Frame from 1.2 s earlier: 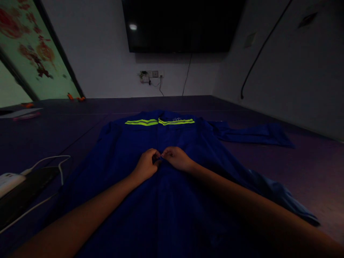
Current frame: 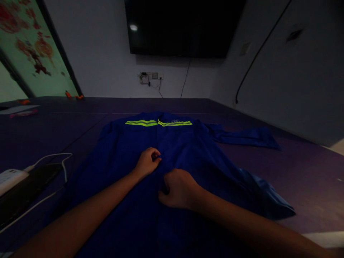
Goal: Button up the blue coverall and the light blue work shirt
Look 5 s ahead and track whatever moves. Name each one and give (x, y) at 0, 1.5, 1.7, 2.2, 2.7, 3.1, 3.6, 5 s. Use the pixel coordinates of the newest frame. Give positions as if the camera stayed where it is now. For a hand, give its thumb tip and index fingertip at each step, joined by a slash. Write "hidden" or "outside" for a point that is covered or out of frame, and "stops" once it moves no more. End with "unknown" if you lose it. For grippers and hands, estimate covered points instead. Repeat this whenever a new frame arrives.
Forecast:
left hand: (159, 159)/(160, 157) (163, 188)/(160, 185) (163, 187)/(160, 184) (157, 185)/(159, 185) (158, 187)/(160, 186) (158, 187)/(161, 184) (158, 185)/(164, 176) (159, 185)/(156, 187)
right hand: (160, 192)/(170, 192) (168, 184)/(168, 183) (168, 182)/(167, 183) (167, 187)/(166, 186) (165, 189)/(166, 188) (165, 188)/(166, 189) (168, 187)/(165, 188) (165, 183)/(164, 185)

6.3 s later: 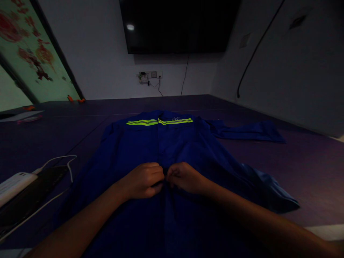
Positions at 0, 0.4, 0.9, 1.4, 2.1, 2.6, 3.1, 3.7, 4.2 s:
dark blue coverall with reflective stripes: (163, 167) (163, 167) (163, 167) (162, 169) (163, 173) stops
left hand: (162, 185)/(160, 186) (160, 186)/(160, 188) (160, 187)/(160, 192) (156, 191)/(153, 195) (167, 238)/(169, 232) (168, 234)/(169, 241) (166, 230)/(166, 228) (165, 231)/(166, 225) (168, 228)/(165, 227)
right hand: (168, 179)/(168, 183) (169, 180)/(168, 183) (169, 183)/(173, 184) (166, 180)/(171, 185) (179, 229)/(179, 234) (183, 224)/(188, 240) (173, 233)/(170, 237) (178, 233)/(171, 236) (174, 235)/(167, 241)

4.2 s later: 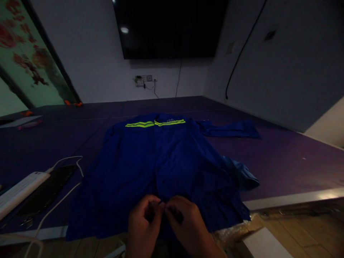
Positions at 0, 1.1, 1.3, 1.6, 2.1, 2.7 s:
dark blue coverall with reflective stripes: (160, 166) (161, 168) (160, 167) (160, 167) (160, 158) (159, 154)
left hand: (164, 204)/(161, 205) (163, 202)/(163, 200) (156, 197)/(154, 195) (128, 154)/(123, 150) (124, 124)/(114, 116) (120, 129)/(120, 131)
right hand: (169, 210)/(163, 214) (168, 200)/(167, 205) (170, 195)/(171, 204) (191, 161)/(187, 165) (194, 120)/(197, 117) (191, 123)/(192, 123)

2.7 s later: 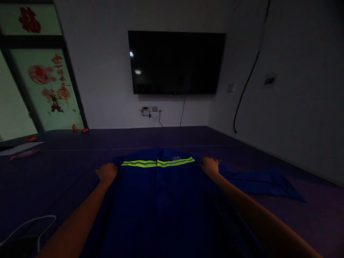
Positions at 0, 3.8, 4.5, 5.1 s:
dark blue coverall with reflective stripes: (160, 208) (297, 200) stops
light blue work shirt: hidden (173, 228) (160, 239) (160, 243)
left hand: (116, 169)/(115, 170) outside/(108, 244) unknown
right hand: (201, 164)/(201, 163) (301, 257)/(274, 236) outside/(267, 244) unknown

